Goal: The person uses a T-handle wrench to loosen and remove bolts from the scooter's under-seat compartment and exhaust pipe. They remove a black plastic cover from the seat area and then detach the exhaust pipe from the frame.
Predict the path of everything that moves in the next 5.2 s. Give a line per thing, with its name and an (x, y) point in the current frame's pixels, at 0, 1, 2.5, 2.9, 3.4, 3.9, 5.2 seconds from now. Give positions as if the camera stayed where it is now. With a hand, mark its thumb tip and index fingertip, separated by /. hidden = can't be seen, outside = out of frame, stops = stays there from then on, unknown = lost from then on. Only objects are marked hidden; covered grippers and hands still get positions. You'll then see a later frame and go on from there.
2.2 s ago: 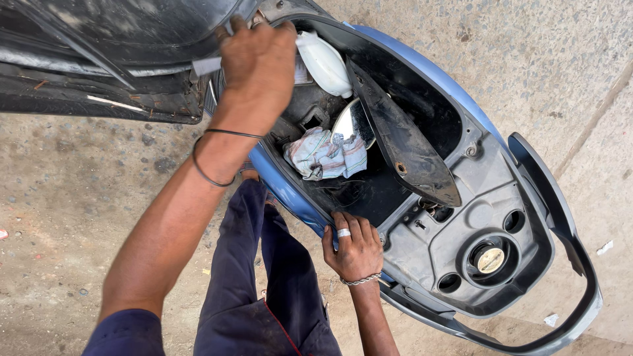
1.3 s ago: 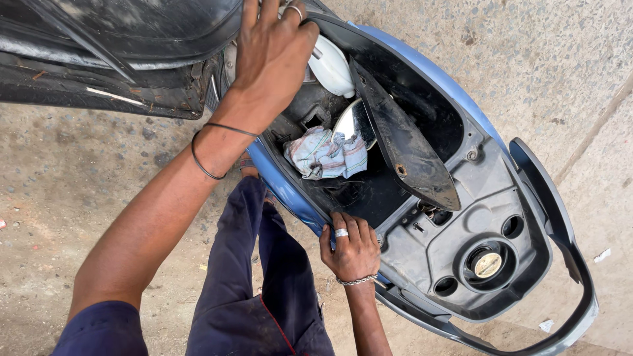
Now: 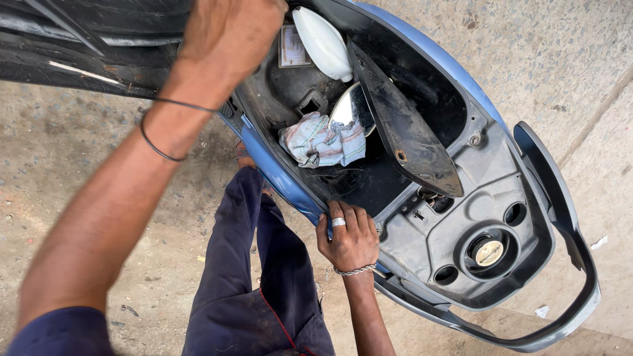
metal T-handle wrench: hidden (252, 47) (274, 47) (278, 44) (267, 38) (257, 32) (199, 6)
black scooter seat: (94, 42) (66, 31) (99, 41) (102, 41) (106, 33) (110, 25) outside
checkered cloth rag: (321, 141) (360, 190) (293, 64) stops
cream rear-view mirror: (352, 109) (352, 109) (352, 109) (350, 107) (367, 119) stops
small metal bolt: hidden hidden hidden hidden (385, 106) (397, 198) hidden
left hand: (268, 1)/(270, 1) (280, 30)/outside (255, 5)/(248, 12) (252, 13)/(245, 35) unknown
right hand: (326, 213)/(333, 201) (380, 232)/(398, 233) (322, 169)/(329, 159) (340, 128)/(337, 129) (389, 115)/(390, 106) (404, 202)/(401, 192) (301, 151)/(293, 149)

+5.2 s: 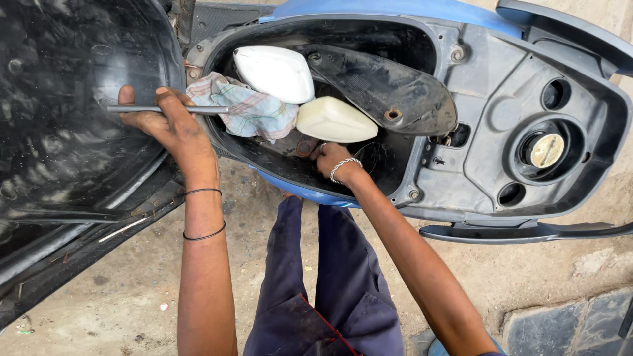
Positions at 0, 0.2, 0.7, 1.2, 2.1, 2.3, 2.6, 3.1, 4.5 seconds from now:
metal T-handle wrench: (168, 109) (161, 110) (163, 109) (166, 108) (168, 104) (171, 108) (176, 105) (179, 95) outside
black scooter seat: (77, 133) (81, 138) (76, 141) (62, 151) (72, 162) (67, 163) (69, 163) (86, 151) hidden
black exhaust shield cover: (384, 91) (384, 91) (384, 91) (384, 91) (384, 91) (384, 91) (409, 78) (510, 176) outside
left hand: (161, 93)/(125, 84) (159, 97)/(124, 88) (159, 93)/(122, 84) (161, 94)/(124, 86) (166, 90)/(130, 82) (168, 94)/(131, 84) (175, 90)/(145, 81) (177, 81)/(157, 73) outside
right hand: (318, 152)/(312, 153) (343, 149)/(347, 149) (348, 105)/(364, 131) (348, 95)/(347, 88) (354, 100)/(332, 123) (334, 93)/(347, 106) (379, 84)/(395, 77) (535, 223)/(544, 232) outside

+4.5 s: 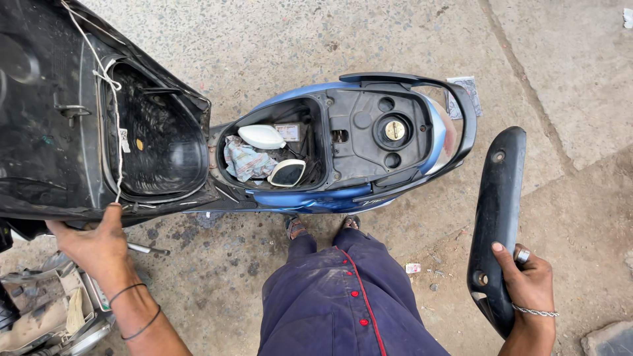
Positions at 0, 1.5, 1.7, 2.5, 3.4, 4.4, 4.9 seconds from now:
metal T-handle wrench: (143, 248) hidden (377, 243) (521, 100) (429, 79) (383, 6) (364, 24)
black scooter seat: (89, 119) (366, 108) (366, 108) (366, 108) (356, 118) (287, 39) (229, 70)
black exhaust shield cover: (497, 229) (598, 113) (579, 60) outside outside (304, 32) (274, 74)
right hand: (497, 246)/(495, 251) (587, 137)/(606, 151) (579, 78)/(597, 87) outside outside (308, 32)/(293, 19) (271, 73)/(268, 76)

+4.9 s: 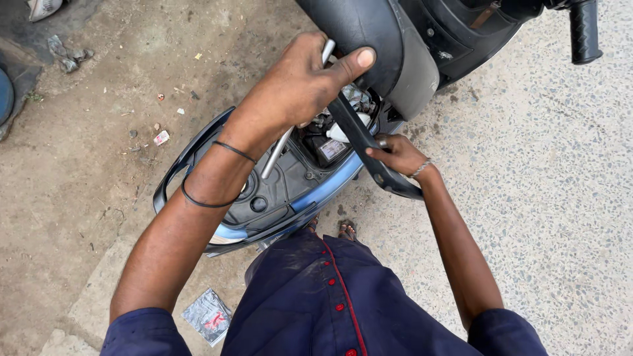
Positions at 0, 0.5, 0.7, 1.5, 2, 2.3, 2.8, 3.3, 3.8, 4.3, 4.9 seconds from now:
metal T-handle wrench: (281, 146) (249, 214) (245, 259) outside (318, 330) (327, 279) (333, 262) (348, 248) (363, 231) (382, 226) (380, 226)
black scooter seat: (374, 47) (313, 76) (288, 99) (298, 170) (298, 170) (298, 170) hidden hidden hidden hidden hidden
black exhaust shield cover: (364, 146) (421, 230) (441, 252) (414, 243) (378, 246) (351, 237) (327, 229) stops
left hand: (369, 61)/(363, 50) (310, 132)/(313, 123) (264, 181)/(268, 190) (360, 319)/(343, 320) (323, 320)/(328, 331) (330, 273)/(334, 279) (323, 233)/(332, 239) (326, 217)/(330, 216) (314, 207)/(318, 205) stops
right hand: (369, 152)/(373, 155) (425, 242)/(434, 251) (432, 252)/(444, 259) (423, 252)/(415, 240) (383, 246)/(376, 238) (348, 239)/(347, 230) (327, 237)/(327, 226) (351, 243)/(358, 250) (373, 219)/(377, 229) (413, 211)/(409, 225) (411, 209)/(409, 224)

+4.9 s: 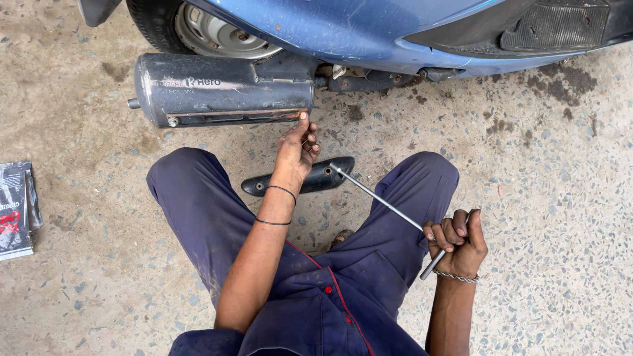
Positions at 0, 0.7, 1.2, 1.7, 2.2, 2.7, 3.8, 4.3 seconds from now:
left hand: (303, 113)/(307, 123) (301, 115)/(312, 120) (310, 110)/(315, 117) (304, 110)/(313, 110) stops
right hand: (482, 212)/(464, 235) (473, 208)/(456, 232) (467, 199)/(451, 224) (456, 200)/(442, 223) (457, 206)/(442, 229) (453, 203)/(440, 226) (451, 202)/(436, 224) (447, 200)/(434, 222)

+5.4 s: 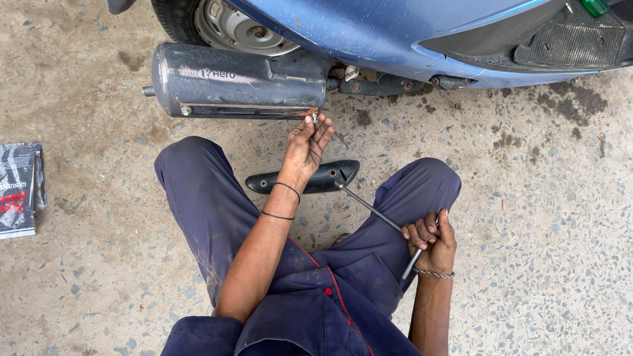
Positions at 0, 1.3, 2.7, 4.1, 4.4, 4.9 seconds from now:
metal T-handle wrench: (389, 222) (388, 221) (385, 219) (372, 212) (355, 215) (269, 222)
left hand: (308, 117)/(320, 115) (314, 115)/(322, 115) (306, 126)/(313, 120) (194, 108)/(199, 126) (182, 123)/(176, 110) (207, 123)/(203, 99)
right hand: (449, 210)/(435, 231) (447, 208)/(433, 230) (443, 206)/(430, 228) (419, 188)/(411, 210) (344, 186)/(349, 205) (253, 198)/(263, 207)

